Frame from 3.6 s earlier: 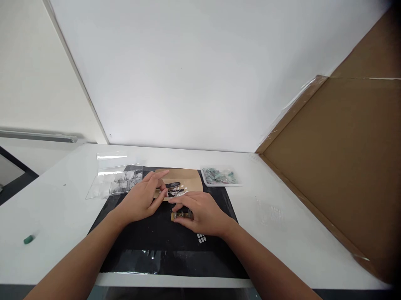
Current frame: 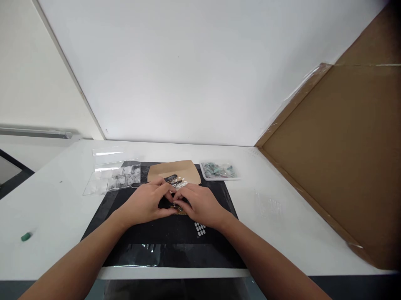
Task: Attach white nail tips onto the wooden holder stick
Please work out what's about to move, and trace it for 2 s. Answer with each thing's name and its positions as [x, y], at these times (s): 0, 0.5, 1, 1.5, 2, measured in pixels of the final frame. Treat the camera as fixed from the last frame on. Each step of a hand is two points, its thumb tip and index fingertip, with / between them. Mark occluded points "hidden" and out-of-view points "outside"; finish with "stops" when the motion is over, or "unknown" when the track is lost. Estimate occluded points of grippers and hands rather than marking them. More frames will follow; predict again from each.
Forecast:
right hand: [178, 201]/[178, 201] [179, 199]/[178, 202] [178, 199]/[177, 201] [179, 198]/[179, 200] [180, 193]/[181, 193]

